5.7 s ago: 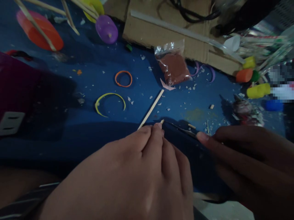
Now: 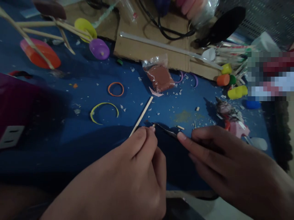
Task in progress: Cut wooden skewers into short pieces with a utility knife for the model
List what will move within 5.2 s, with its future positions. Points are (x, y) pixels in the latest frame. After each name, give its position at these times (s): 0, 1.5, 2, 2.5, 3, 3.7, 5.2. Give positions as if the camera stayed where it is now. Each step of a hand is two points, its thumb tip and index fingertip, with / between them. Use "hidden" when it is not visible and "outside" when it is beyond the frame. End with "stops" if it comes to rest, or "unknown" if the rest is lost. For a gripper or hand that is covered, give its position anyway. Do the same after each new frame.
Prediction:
left hand: (157, 177)/(160, 150) (156, 177)/(156, 151) (158, 176)/(158, 148) (158, 175)/(158, 149) (159, 171)/(157, 149) (161, 172)/(158, 148) (162, 172)/(159, 145)
right hand: (200, 153)/(177, 142) (199, 151)/(176, 141) (203, 153)/(177, 146) (202, 154)/(178, 138) (203, 155)/(177, 140) (205, 158)/(177, 144) (197, 156)/(175, 136)

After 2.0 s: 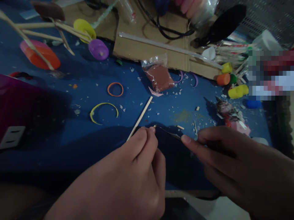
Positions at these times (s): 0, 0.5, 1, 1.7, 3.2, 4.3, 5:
left hand: (157, 175)/(157, 148) (158, 174)/(157, 149) (159, 171)/(157, 148) (160, 172)/(157, 148) (161, 171)/(159, 145) (158, 183)/(158, 158) (153, 154)/(144, 174)
right hand: (203, 152)/(176, 146) (201, 154)/(178, 137) (202, 154)/(177, 140) (205, 158)/(177, 144) (197, 155)/(174, 136) (195, 154)/(177, 136) (201, 153)/(180, 153)

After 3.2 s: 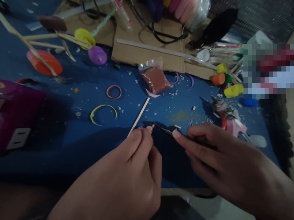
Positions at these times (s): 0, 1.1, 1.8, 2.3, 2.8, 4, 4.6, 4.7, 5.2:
red utility knife: (172, 134) (174, 133) (175, 134) (189, 145) (210, 138) (255, 137) hidden hidden hidden
wooden skewer: (153, 126) (151, 129) (153, 129) (165, 139) (178, 151) (180, 120) (188, 138) (189, 141) (189, 147)
left hand: (159, 169)/(157, 144) (156, 181)/(156, 157) (151, 152)/(142, 172) (145, 134)/(141, 151) (177, 154)/(156, 168) (187, 125)/(171, 142) (191, 145)/(173, 159) (191, 148)/(176, 162) (186, 153)/(170, 167)
right hand: (193, 154)/(171, 135) (192, 152)/(174, 135) (197, 151)/(177, 151) (192, 148)/(174, 134) (201, 146)/(196, 140) (248, 134)/(211, 128) unknown

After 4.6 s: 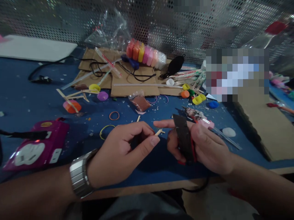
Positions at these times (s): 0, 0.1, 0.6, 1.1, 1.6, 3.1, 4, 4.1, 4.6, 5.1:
red utility knife: (185, 141) (183, 144) (180, 150) (180, 150) (178, 152) (175, 153) (177, 157) (177, 157) (177, 155) (177, 154)
wooden skewer: (158, 133) (158, 134) (161, 139) (159, 137) (160, 138) (157, 138) (158, 141) (158, 142) (158, 139) (157, 136)
left hand: (158, 136)/(153, 148) (159, 138)/(154, 149) (159, 143)/(152, 154) (159, 140)/(151, 153) (159, 142)/(151, 153) (156, 141)/(154, 159) (156, 143)/(141, 162) (156, 144)/(143, 162) (159, 140)/(152, 163) (158, 137)/(150, 159)
right hand: (192, 123)/(155, 128) (183, 132)/(153, 128) (176, 140)/(156, 133) (175, 140)/(164, 137) (173, 140)/(163, 137) (169, 145)/(160, 142) (166, 146)/(159, 141) (166, 147)/(160, 142) (172, 148)/(161, 141) (172, 147)/(160, 137)

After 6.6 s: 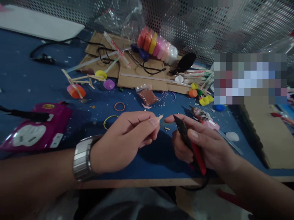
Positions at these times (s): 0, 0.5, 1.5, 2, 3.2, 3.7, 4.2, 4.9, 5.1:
red utility knife: (191, 142) (177, 136) (178, 127) (178, 127) (177, 135) (177, 137) (176, 141) (176, 139) (177, 138)
wooden skewer: (159, 119) (155, 124) (150, 130) (150, 129) stops
left hand: (160, 118)/(151, 141) (153, 138)/(144, 148) (159, 154)/(155, 142) (159, 151)/(155, 139) (158, 149)/(151, 137) (160, 151)/(154, 140) (161, 151)/(154, 143) (156, 150)/(153, 140) (156, 151)/(152, 143)
right hand: (185, 129)/(166, 120) (168, 140)/(166, 120) (172, 135)/(163, 117) (181, 138)/(169, 112) (186, 147)/(163, 127) (187, 149)/(162, 127) (180, 150)/(159, 129) (182, 147)/(160, 125) (182, 148)/(162, 126)

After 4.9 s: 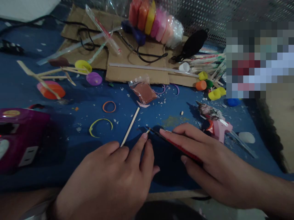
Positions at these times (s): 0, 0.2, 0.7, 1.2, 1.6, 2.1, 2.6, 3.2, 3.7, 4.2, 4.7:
red utility knife: (179, 149) (181, 147) (180, 151) (175, 151) (174, 151) (180, 153) (177, 151) (182, 157) (181, 157) (182, 149) (180, 150)
left hand: (154, 165)/(151, 147) (153, 165)/(150, 150) (152, 164)/(152, 145) (142, 160)/(151, 144) (146, 160)/(151, 144) (146, 161)/(152, 144) (141, 159)/(152, 144) (146, 159)/(151, 145) (141, 162)/(151, 145) (148, 159)/(151, 144) (149, 160)/(151, 144)
right hand: (186, 157)/(160, 131) (187, 157)/(162, 131) (186, 158)/(160, 134) (185, 156)/(158, 133) (181, 157)/(156, 134) (185, 159)/(156, 138) (184, 157)/(156, 134) (185, 159)/(158, 141) (188, 161)/(158, 143) (188, 154)/(160, 136) (186, 155)/(159, 135)

